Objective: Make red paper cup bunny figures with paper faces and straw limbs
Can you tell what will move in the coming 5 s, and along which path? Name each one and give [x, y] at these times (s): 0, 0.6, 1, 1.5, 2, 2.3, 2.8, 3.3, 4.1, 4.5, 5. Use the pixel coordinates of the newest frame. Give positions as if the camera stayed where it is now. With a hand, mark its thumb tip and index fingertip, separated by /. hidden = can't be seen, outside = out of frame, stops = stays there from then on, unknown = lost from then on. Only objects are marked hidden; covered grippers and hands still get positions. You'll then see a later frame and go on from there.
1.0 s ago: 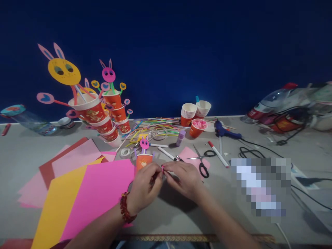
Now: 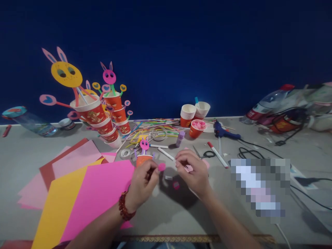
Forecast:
red paper cup bunny with pink face and purple straw arms: [144, 162] [144, 162] [144, 162] [144, 162] [144, 162] [144, 162] [144, 168] [143, 171] [150, 181] stops
small pink paper circle with blue heart: [162, 167] [164, 170] [164, 170] [165, 176] [167, 170] [167, 169] [168, 165] [171, 164] [172, 160] [172, 160] [169, 160]
left hand: [157, 169]/[157, 175] [161, 167]/[158, 174] [161, 170]/[159, 177] [164, 173]/[160, 179] [164, 170]/[161, 174] [162, 169]/[160, 174] [148, 162]/[132, 142] [145, 163]/[134, 145] [153, 177]/[148, 157] stops
right hand: [178, 162]/[177, 166] [169, 168]/[167, 168] [167, 168]/[167, 168] [169, 172]/[167, 173] [168, 169]/[171, 168] [168, 166]/[171, 168] [169, 163]/[173, 165] [173, 161]/[175, 164] [172, 156]/[178, 158] [172, 157]/[178, 159] [169, 157]/[174, 160]

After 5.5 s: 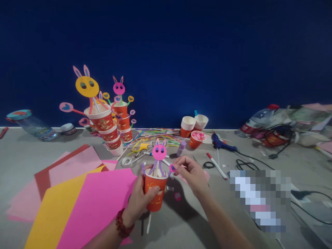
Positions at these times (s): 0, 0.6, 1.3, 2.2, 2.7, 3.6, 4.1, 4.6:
right hand: [173, 164]/[177, 169] [170, 166]/[176, 168] [177, 168]/[183, 170] [173, 168]/[180, 170] [171, 168]/[174, 162] [168, 169]/[174, 173] stops

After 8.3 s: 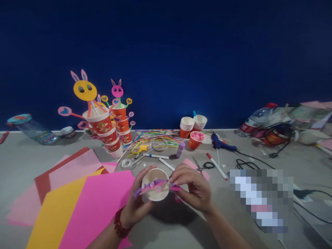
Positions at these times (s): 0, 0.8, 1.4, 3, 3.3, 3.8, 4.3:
red paper cup bunny with pink face and purple straw arms: [156, 185] [157, 190] [157, 190] [150, 183] [152, 183] [154, 177] [154, 177]
small pink paper circle with blue heart: [175, 188] [171, 167] [171, 167] [164, 167] [166, 169] stops
small pink paper circle: [177, 199] [177, 199] [177, 199] [178, 198] [176, 199] [157, 184] [157, 182]
left hand: [154, 195]/[148, 170] [157, 188]/[148, 165] [158, 188]/[148, 165] [151, 177]/[142, 159] [152, 176]/[143, 159] [156, 185]/[156, 190] [155, 185]/[156, 192]
right hand: [175, 188]/[174, 186] [170, 167]/[171, 169] [168, 167]/[171, 169] [183, 200]/[178, 198] [179, 197]/[178, 199] [157, 184]/[159, 183] [159, 184]/[156, 186]

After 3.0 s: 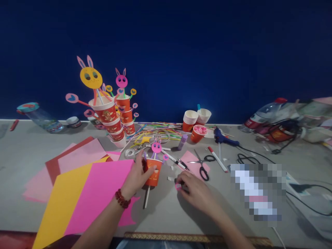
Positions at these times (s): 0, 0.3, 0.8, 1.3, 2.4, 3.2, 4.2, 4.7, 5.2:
red paper cup bunny with pink face and purple straw arms: [153, 172] [155, 171] [157, 165] stops
small pink paper circle: [178, 185] [177, 187] [158, 170] [158, 168] [158, 168] [160, 169] [161, 169] stops
left hand: [153, 165]/[145, 149] [154, 165]/[146, 149] [158, 172]/[158, 176] [157, 172]/[158, 178] [158, 176]/[160, 179] [158, 177]/[160, 179] [159, 178]/[161, 181] [160, 178]/[164, 179] [161, 178]/[166, 178]
right hand: [183, 188]/[178, 186] [180, 185]/[178, 186] [160, 171]/[161, 170] [161, 171]/[159, 173] [163, 173]/[159, 174] [163, 175]/[159, 175] [163, 175]/[160, 176] [165, 173]/[161, 174] [167, 176]/[164, 178]

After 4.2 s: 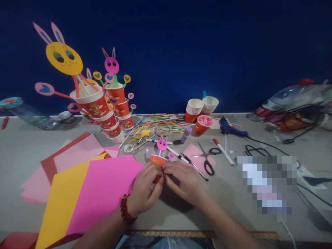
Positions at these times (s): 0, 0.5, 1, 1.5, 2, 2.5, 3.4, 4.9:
left hand: [161, 178]/[164, 182] [162, 178]/[166, 179] [163, 178]/[169, 178] [161, 177]/[166, 178] [162, 177]/[168, 178] [161, 177]/[165, 182] [162, 179]/[166, 182] [155, 170]/[152, 176]
right hand: [166, 175]/[162, 176] [168, 174]/[163, 175] [170, 176]/[166, 178] [169, 175]/[167, 177] [170, 178]/[169, 182] [170, 176]/[170, 181] [170, 176]/[170, 180] [184, 168]/[183, 171]

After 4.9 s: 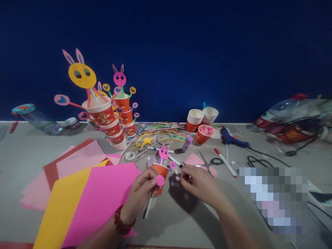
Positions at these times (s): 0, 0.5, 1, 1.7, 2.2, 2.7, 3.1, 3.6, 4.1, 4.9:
small pink paper circle: [160, 181] [162, 183] [164, 184] [164, 186] [165, 186] [165, 186] stops
left hand: [156, 178]/[154, 184] [159, 179]/[157, 184] [160, 180]/[158, 186] [161, 184]/[161, 194] [162, 183]/[160, 193] [163, 185]/[160, 195] [162, 185]/[159, 191] [160, 184]/[159, 187] [158, 191]/[164, 187] [157, 190]/[164, 190]
right hand: [185, 178]/[185, 181] [179, 183]/[173, 186] [169, 184]/[168, 183] [170, 185]/[167, 184] [167, 183]/[169, 188] [168, 181]/[171, 188] [169, 189]/[166, 190] [172, 192]/[166, 196] [173, 191]/[166, 195] [172, 187]/[170, 192]

